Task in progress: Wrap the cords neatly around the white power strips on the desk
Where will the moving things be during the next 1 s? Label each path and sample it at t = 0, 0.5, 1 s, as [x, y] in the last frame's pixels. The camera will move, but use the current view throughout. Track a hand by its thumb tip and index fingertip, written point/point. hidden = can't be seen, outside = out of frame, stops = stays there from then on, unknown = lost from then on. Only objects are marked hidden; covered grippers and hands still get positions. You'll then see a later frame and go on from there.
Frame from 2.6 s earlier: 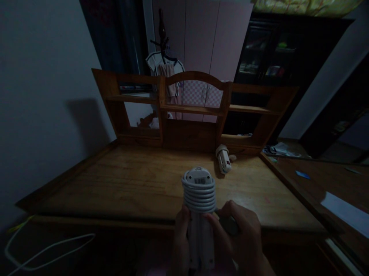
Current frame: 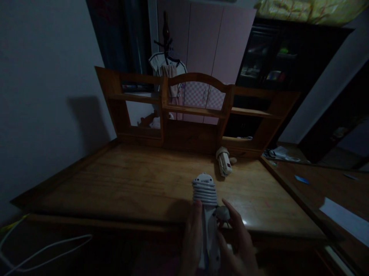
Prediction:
white power strip with grey-white cord: [206, 222] [212, 227] [216, 227]
right hand: [220, 232]/[225, 205] [225, 234]/[225, 209] [219, 244]/[237, 213]

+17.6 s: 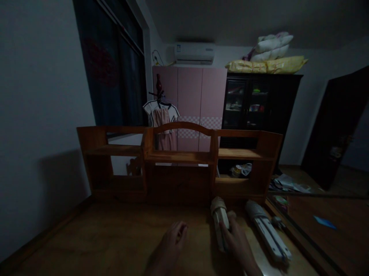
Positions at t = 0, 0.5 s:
cream power strip with beige cord: [221, 224] [194, 234]
right hand: [222, 221]/[223, 220] [201, 237]/[196, 231]

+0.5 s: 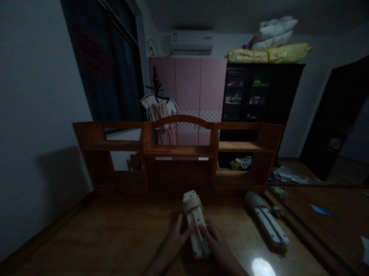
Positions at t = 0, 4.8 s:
white power strip with grey-white cord: [266, 219] [105, 225]
cream power strip with beige cord: [196, 224] [32, 263]
right hand: [203, 226]/[198, 221] [107, 224]/[110, 228]

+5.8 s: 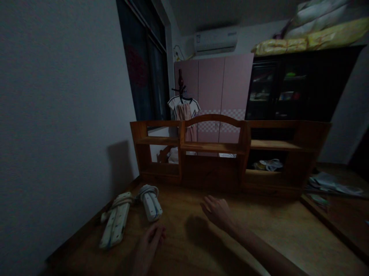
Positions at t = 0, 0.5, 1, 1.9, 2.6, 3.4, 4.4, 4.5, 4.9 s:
left hand: [163, 226]/[165, 230] [204, 205]/[203, 210] [203, 209]/[199, 214] [218, 222]/[209, 227] [219, 226]/[208, 227] [221, 225]/[208, 227] [222, 227]/[210, 230] stops
right hand: [203, 204]/[205, 206] [237, 212]/[238, 222] [230, 228]/[230, 234] [231, 235]/[223, 220] [230, 232]/[222, 230] [230, 230]/[226, 231] [230, 233]/[227, 230] [230, 233]/[227, 230] [233, 234]/[228, 231]

